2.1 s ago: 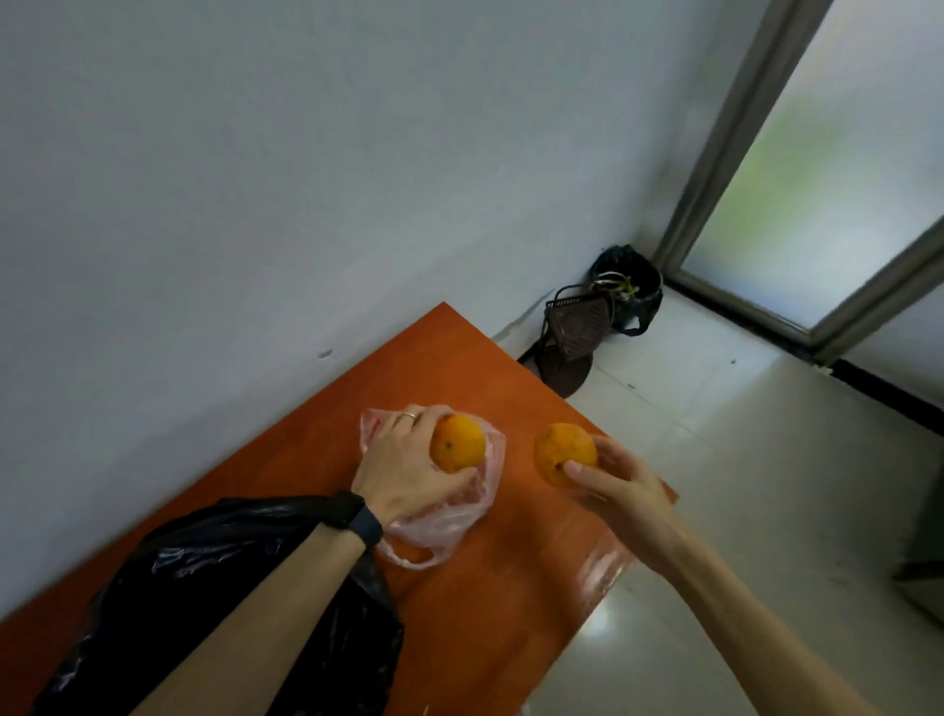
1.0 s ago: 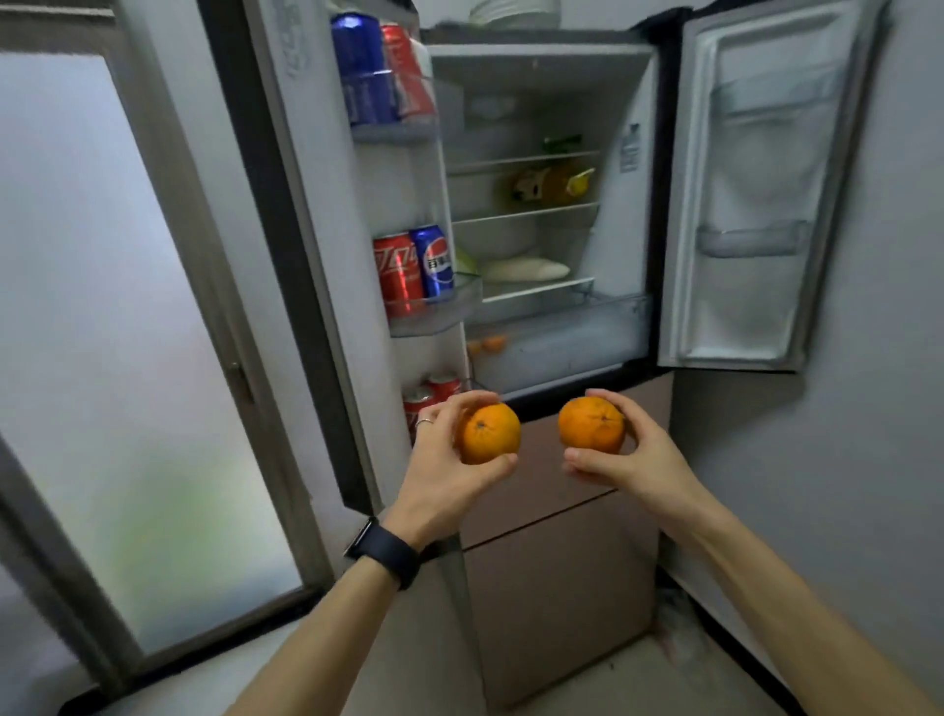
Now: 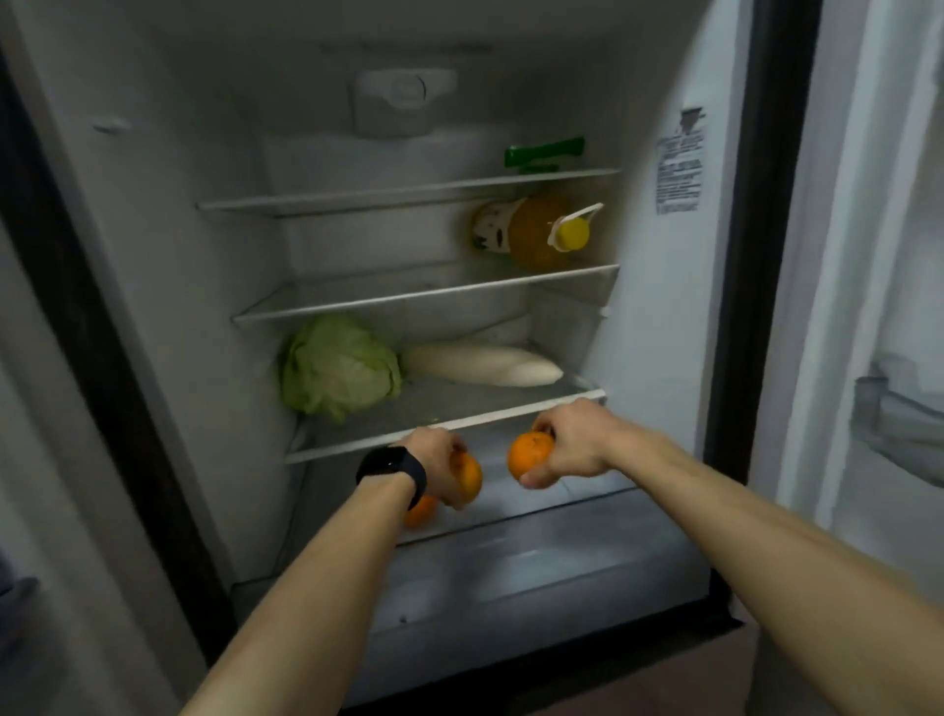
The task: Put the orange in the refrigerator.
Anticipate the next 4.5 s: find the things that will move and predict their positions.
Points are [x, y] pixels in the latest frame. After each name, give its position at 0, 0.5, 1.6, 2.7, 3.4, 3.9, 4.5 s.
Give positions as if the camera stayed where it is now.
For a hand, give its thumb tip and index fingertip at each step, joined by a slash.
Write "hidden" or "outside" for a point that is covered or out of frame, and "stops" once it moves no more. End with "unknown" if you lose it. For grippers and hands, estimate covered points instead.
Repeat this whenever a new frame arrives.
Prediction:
orange: [533, 456] [498, 475] stops
left hand: [475, 504]/[465, 447] [470, 493]/[462, 462] outside/[246, 663] unknown
right hand: [520, 485]/[541, 450] [505, 489]/[510, 476] [326, 698]/[294, 660] unknown

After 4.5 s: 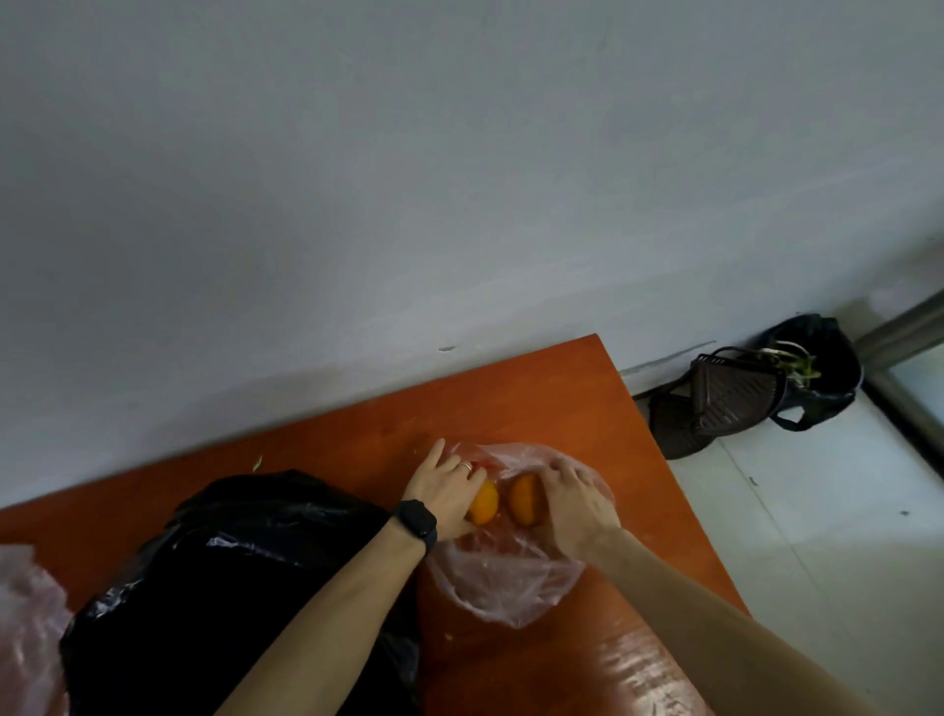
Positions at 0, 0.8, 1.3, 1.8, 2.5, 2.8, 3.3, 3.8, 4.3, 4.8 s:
orange: [481, 500] outside hidden hidden hidden hidden hidden hidden hidden hidden
orange: [529, 499] outside hidden hidden hidden hidden hidden hidden hidden hidden
left hand: [476, 521]/[481, 464] outside unknown
right hand: [540, 524]/[536, 464] outside unknown

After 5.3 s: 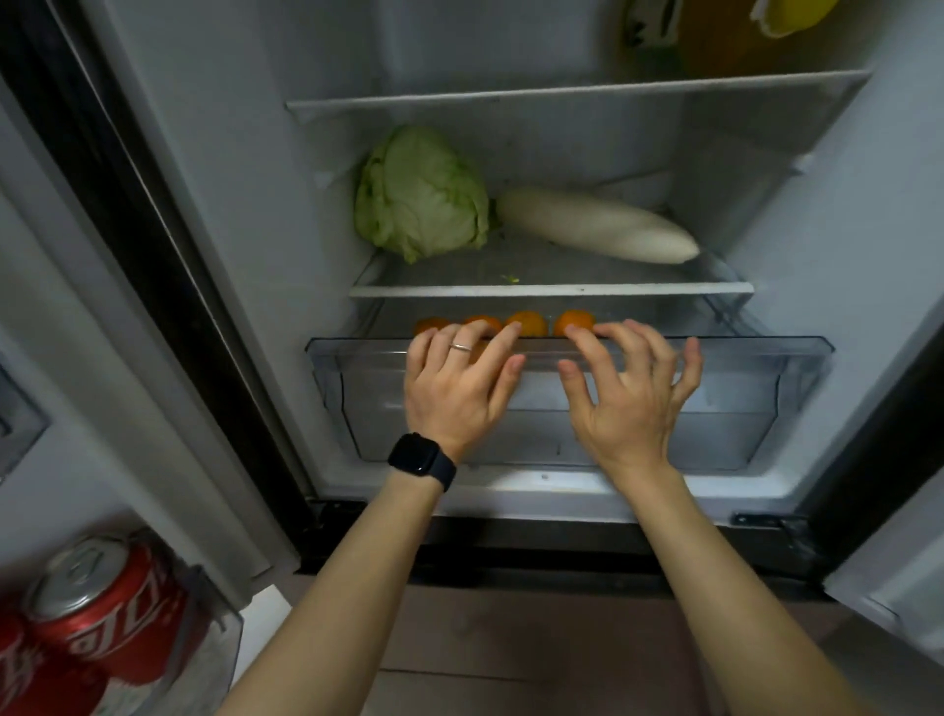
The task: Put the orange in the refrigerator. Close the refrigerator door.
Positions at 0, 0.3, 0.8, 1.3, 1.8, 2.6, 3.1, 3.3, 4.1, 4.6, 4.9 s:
clear refrigerator drawer: [561, 403] [554, 356] [540, 342] [444, 403] stops
right refrigerator door with empty shelves: [903, 576] [903, 576] [903, 576] [903, 576] [903, 576] outside outside outside [883, 96] [828, 140] [828, 140]
left hand: [509, 347]/[504, 322] [509, 318]/[505, 290] [514, 317]/[502, 287] [660, 436]/[682, 367] unknown
right hand: [568, 350]/[579, 323] [564, 316]/[570, 293] [563, 315]/[562, 284] [835, 540]/[816, 493] unknown

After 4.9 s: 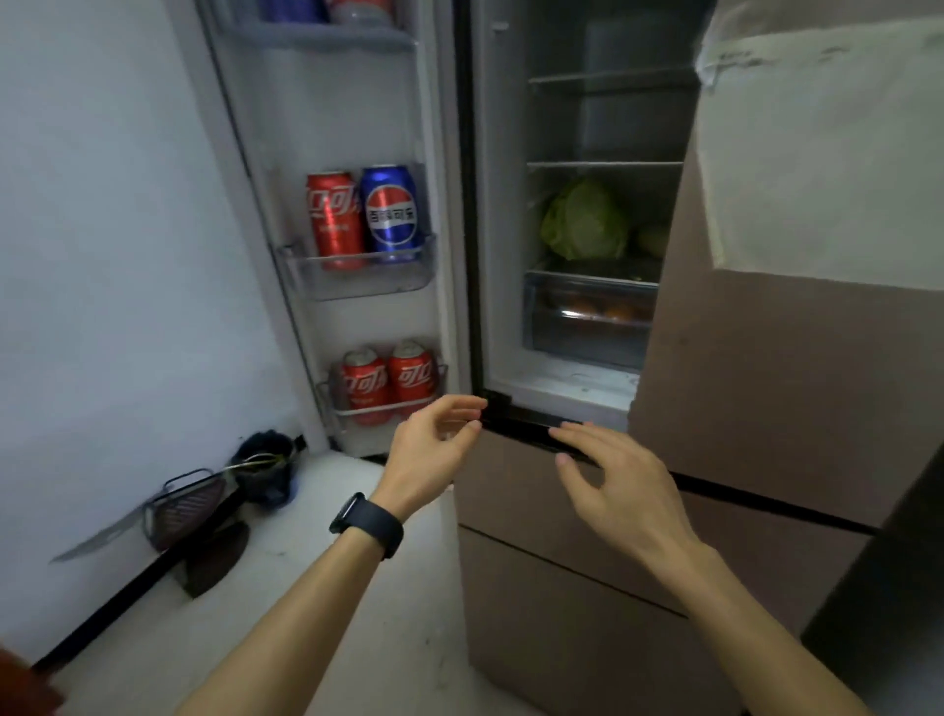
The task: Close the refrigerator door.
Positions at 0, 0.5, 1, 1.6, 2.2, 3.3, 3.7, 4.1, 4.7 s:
left refrigerator door with soda cans: [347, 207] [347, 207] [340, 163] [308, 219] [477, 196] [515, 143] [515, 155] [514, 150] [517, 159]
left hand: [479, 423]/[490, 404] [187, 298]/[191, 285] [248, 261]/[265, 255] [271, 305]/[257, 294] [482, 257]/[440, 200] [648, 243]/[632, 167] [651, 238]/[636, 174] [663, 230]/[651, 171] [668, 227]/[661, 173]
right hand: [558, 456]/[549, 424] [262, 341]/[273, 290] [248, 296]/[249, 222] [348, 333]/[363, 271] [480, 375]/[585, 294] [600, 353]/[681, 280] [610, 347]/[682, 284] [626, 339]/[685, 285] [644, 341]/[680, 291]

